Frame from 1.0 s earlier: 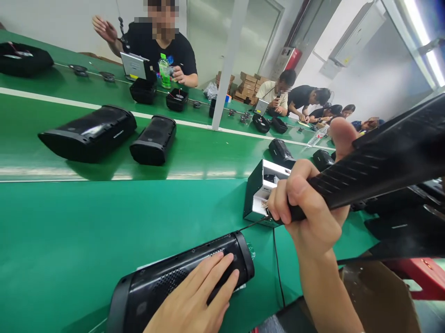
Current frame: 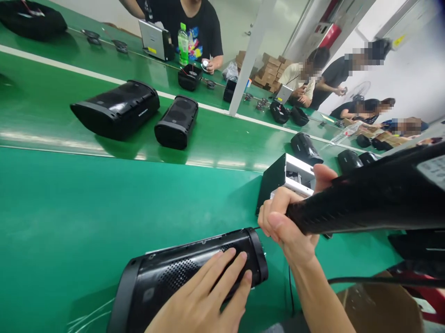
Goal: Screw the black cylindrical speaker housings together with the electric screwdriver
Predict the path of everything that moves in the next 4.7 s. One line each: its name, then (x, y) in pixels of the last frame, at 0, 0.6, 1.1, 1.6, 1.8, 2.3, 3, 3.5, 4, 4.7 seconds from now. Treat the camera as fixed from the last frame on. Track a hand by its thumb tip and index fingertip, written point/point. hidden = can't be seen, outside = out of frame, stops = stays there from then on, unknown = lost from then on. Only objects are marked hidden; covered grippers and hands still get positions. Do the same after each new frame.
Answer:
black electric screwdriver: (375, 196) outside outside outside hidden hidden (411, 213) hidden outside hidden
black cylindrical speaker housing: (189, 279) (189, 270) (191, 275) (193, 281) (192, 285) (198, 284) (196, 288) (201, 268) (197, 270) (206, 281)
left hand: (246, 298)/(249, 274) (226, 286)/(248, 262) unknown
right hand: (266, 210)/(284, 180) (422, 177)/outside (367, 176)/(408, 157) (355, 191)/(395, 172) unknown

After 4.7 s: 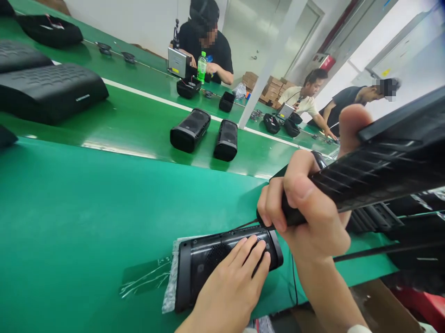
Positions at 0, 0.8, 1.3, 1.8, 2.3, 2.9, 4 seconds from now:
black electric screwdriver: (379, 166) outside outside (397, 175) hidden hidden hidden
black cylindrical speaker housing: (226, 264) (225, 265) (222, 256) (222, 255) (228, 262) (228, 260) (215, 255)
left hand: (264, 275)/(269, 252) (264, 280)/(272, 252) (252, 268)/(267, 254) (253, 270)/(266, 255) (262, 275)/(268, 254) (264, 280)/(271, 257) (238, 266)/(256, 239)

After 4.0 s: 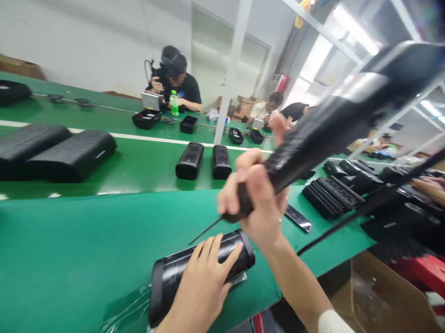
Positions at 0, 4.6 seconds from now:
black electric screwdriver: (327, 130) (312, 234)
left hand: (226, 278)/(238, 247) (229, 263)/(235, 236)
right hand: (241, 174)/(259, 145) (299, 233)/(317, 208)

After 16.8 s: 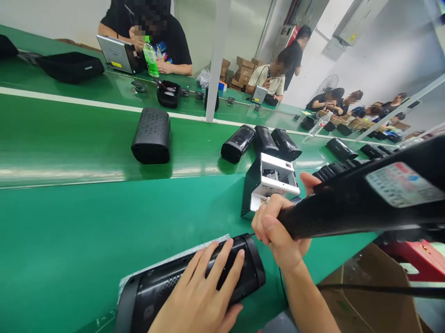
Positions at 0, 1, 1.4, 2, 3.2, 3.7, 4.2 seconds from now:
black electric screwdriver: (365, 199) (354, 193) outside hidden hidden hidden hidden
black cylindrical speaker housing: (191, 285) (192, 290) (184, 282) (181, 297) (181, 307) stops
left hand: (233, 289)/(242, 254) (231, 290)/(244, 253) (228, 294)/(237, 261) (232, 302)/(241, 273) (205, 282)/(218, 261) (208, 277)/(219, 274) (212, 285)/(224, 278)
right hand: (261, 216)/(303, 176) (261, 227)/(276, 232) (346, 159)/(384, 155) (332, 194)/(350, 222) unknown

